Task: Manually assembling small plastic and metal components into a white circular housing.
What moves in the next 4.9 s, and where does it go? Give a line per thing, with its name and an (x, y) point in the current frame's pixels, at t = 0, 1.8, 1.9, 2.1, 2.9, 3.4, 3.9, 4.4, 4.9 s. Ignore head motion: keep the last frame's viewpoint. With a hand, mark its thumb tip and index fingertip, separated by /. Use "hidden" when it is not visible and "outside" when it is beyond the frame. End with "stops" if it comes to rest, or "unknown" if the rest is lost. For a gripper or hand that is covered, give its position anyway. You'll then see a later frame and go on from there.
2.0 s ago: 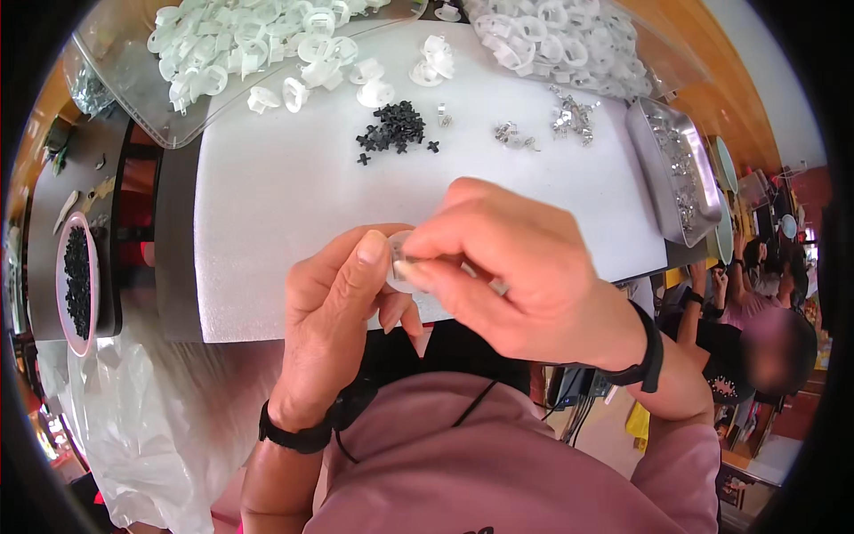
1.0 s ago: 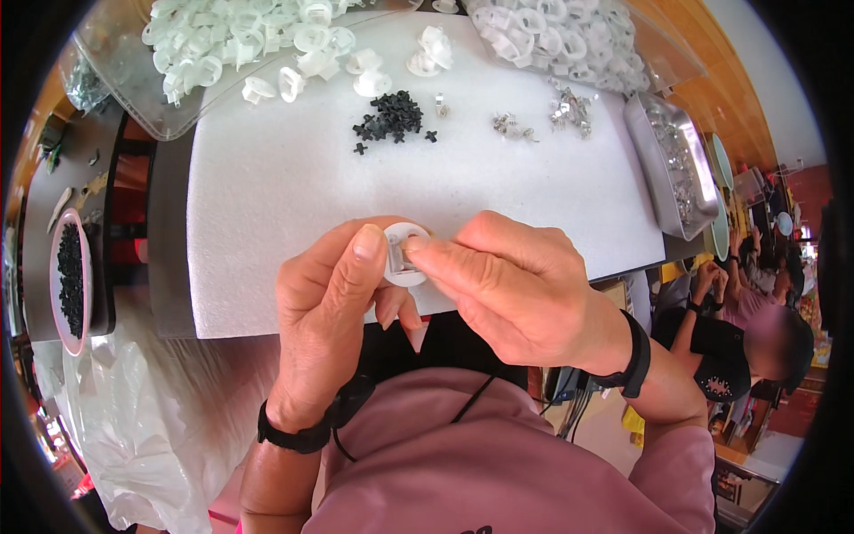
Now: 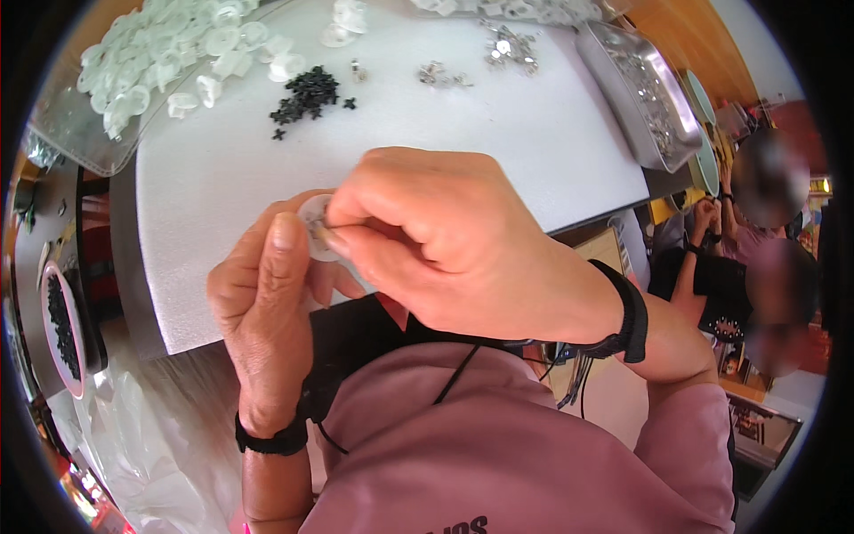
white round plastic housing: (320, 227) (329, 228) (328, 228) (328, 229) (334, 229) (333, 227) (341, 235) (343, 234) (329, 231)
left hand: (282, 206)/(333, 197) (303, 212)/(340, 210) (302, 212)/(339, 210) (307, 217)/(336, 213) (300, 212)/(342, 205) (306, 212)/(345, 211) (308, 220)/(354, 218) (304, 213)/(360, 219) (276, 199)/(352, 217)
right hand: (356, 230)/(366, 232) (352, 234)/(359, 241) (351, 234)/(358, 242) (353, 231)/(358, 240) (360, 244)/(366, 247) (356, 244)/(362, 248) (400, 138)/(393, 138) (379, 111)/(380, 103) (410, 125)/(392, 110)

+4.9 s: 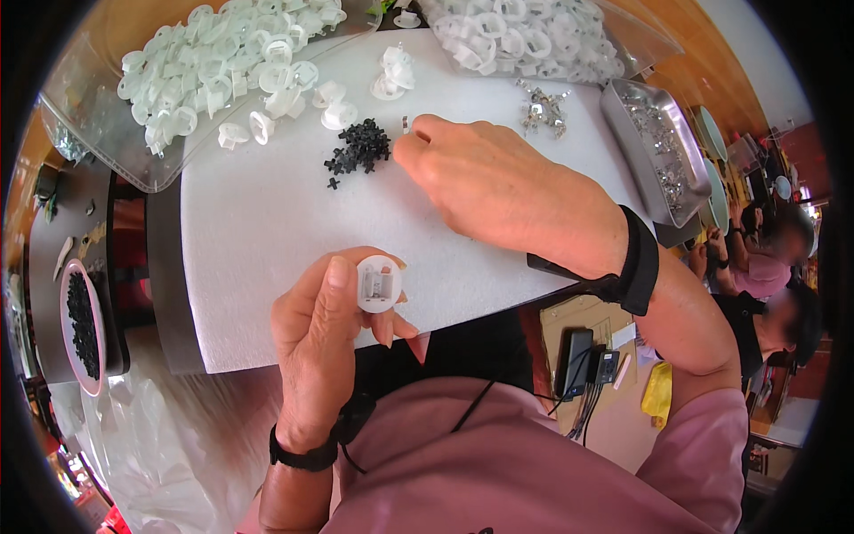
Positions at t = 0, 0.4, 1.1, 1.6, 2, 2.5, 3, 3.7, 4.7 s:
white round plastic housing: (378, 283) (380, 287) (382, 283) (377, 282) (377, 282) (378, 282) (368, 280) (356, 285) (380, 297)
small black plastic cross: (408, 165) (408, 165) (422, 174) (430, 180) (432, 186) (432, 186) (400, 215) (342, 270) hidden
left hand: (334, 254)/(396, 269) (339, 258)/(398, 274) (342, 258)/(390, 271) (338, 257)/(389, 264) (336, 252)/(390, 264) (335, 254)/(388, 263) (323, 248)/(385, 263) (313, 226)/(364, 289) (348, 231)/(397, 278)
right hand: (447, 181)/(432, 167) (457, 154)/(454, 150) (422, 198)/(427, 199) (447, 174)/(448, 172) (447, 176)/(455, 179) (462, 183)/(456, 177) (446, 185)/(441, 177) (361, 264)/(370, 255) (378, 281)/(375, 262)

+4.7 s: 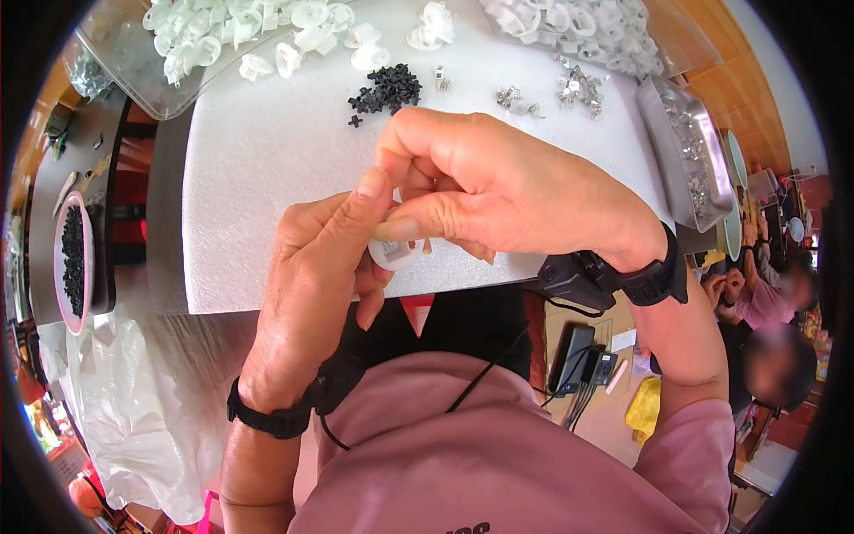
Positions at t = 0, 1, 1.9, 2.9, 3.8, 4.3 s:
white round plastic housing: (392, 244) (392, 247) (408, 259) (410, 258) (400, 223) (395, 227)
small black plastic cross: hidden (382, 235) (401, 247) (404, 246) (388, 222) hidden
left hand: (369, 164)/(413, 228) (365, 171)/(410, 236) (384, 191)/(416, 235) (390, 200)/(407, 257) (369, 181)/(410, 214) (368, 192)/(405, 215)
right hand: (395, 223)/(393, 205) (407, 229)/(420, 221) (419, 258)/(416, 225) (420, 268)/(428, 233) (409, 251)/(412, 217) (400, 267)/(410, 239)

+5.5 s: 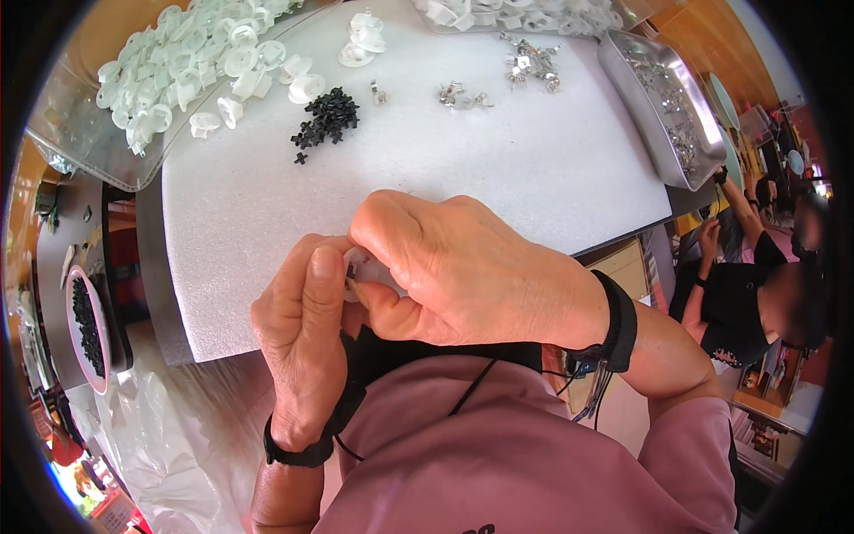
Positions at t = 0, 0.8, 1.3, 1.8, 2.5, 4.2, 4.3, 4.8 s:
white round plastic housing: (363, 274) (337, 249) (341, 261) (437, 72) hidden hidden hidden hidden
white round plastic housing: (368, 40) (368, 40) (368, 40) (368, 40) hidden (342, 241) (339, 242) (347, 244)
left hand: (322, 250)/(355, 241) (301, 240)/(339, 245) (314, 246)/(346, 239) (305, 259)/(333, 209) (352, 254)/(375, 220) (309, 241)/(351, 224) (303, 241)/(349, 230) (309, 236)/(350, 220)
right hand: (371, 284)/(382, 246) (362, 274)/(350, 245) (355, 283)/(352, 259) (440, 100)/(452, 37) (382, 52)/(382, 43) (363, 267)/(344, 216) (363, 269)/(343, 219) (505, 92)/(498, 92)

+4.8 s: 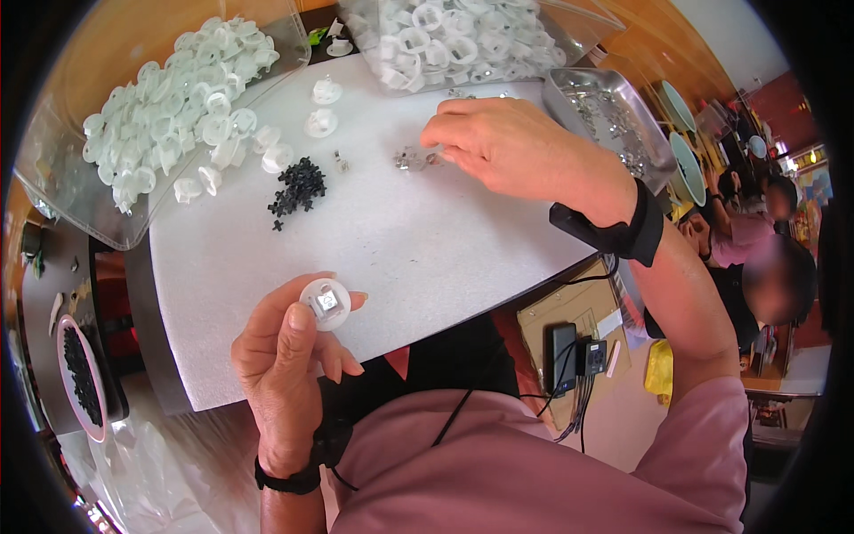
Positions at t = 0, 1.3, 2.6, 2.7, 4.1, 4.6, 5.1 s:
small metal contact clip: (430, 160) (319, 316) hidden hidden (315, 311) (316, 313) (316, 321)
left hand: (293, 298)/(325, 280) (290, 302)/(325, 286) (289, 307)/(317, 283) (288, 308)/(316, 283) (272, 302)/(309, 281) (276, 308)/(310, 284) (284, 314)/(317, 295)
right hand: (454, 148)/(448, 149) (352, 317)/(361, 311) (339, 310)/(346, 314) (338, 311)/(344, 316) (341, 308)/(342, 295) (331, 321)/(345, 311) (333, 327)/(349, 316)

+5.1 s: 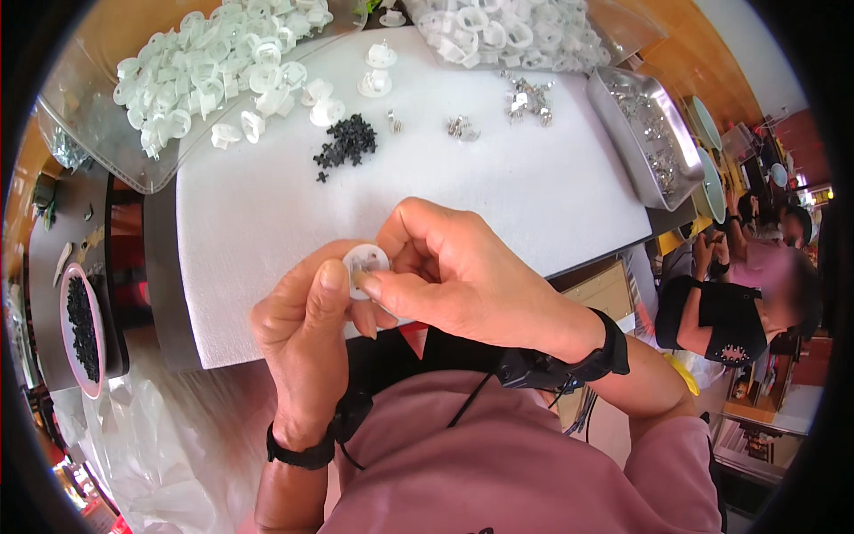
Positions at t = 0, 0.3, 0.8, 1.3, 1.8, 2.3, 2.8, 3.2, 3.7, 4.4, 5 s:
white round plastic housing: (366, 271) (374, 272) (364, 277) (335, 256) (316, 251) (339, 264) (340, 245) (336, 254) (337, 247) (346, 247) (352, 244)
small metal contact clip: (366, 270) (375, 275) (364, 277) (337, 256) (317, 252) (340, 265) (342, 246) (338, 255) (338, 248) (348, 248) (354, 245)
left hand: (328, 262)/(361, 248) (339, 262)/(378, 254) (332, 270)/(372, 258) (293, 254)/(339, 232) (270, 254)/(309, 231) (289, 256)/(331, 236) (301, 243)/(340, 226) (299, 253)/(339, 233) (292, 246)/(336, 225) (302, 241)/(347, 224) (302, 228)/(366, 224)
right hand: (375, 283)/(392, 274) (399, 257)/(403, 234) (422, 128)/(402, 116) (404, 163)/(384, 159) (435, 170)/(426, 165) (423, 192)/(414, 188) (401, 207)/(395, 194) (393, 220)/(392, 204) (422, 205)/(410, 195) (413, 185)/(411, 212) (397, 197)/(405, 219)

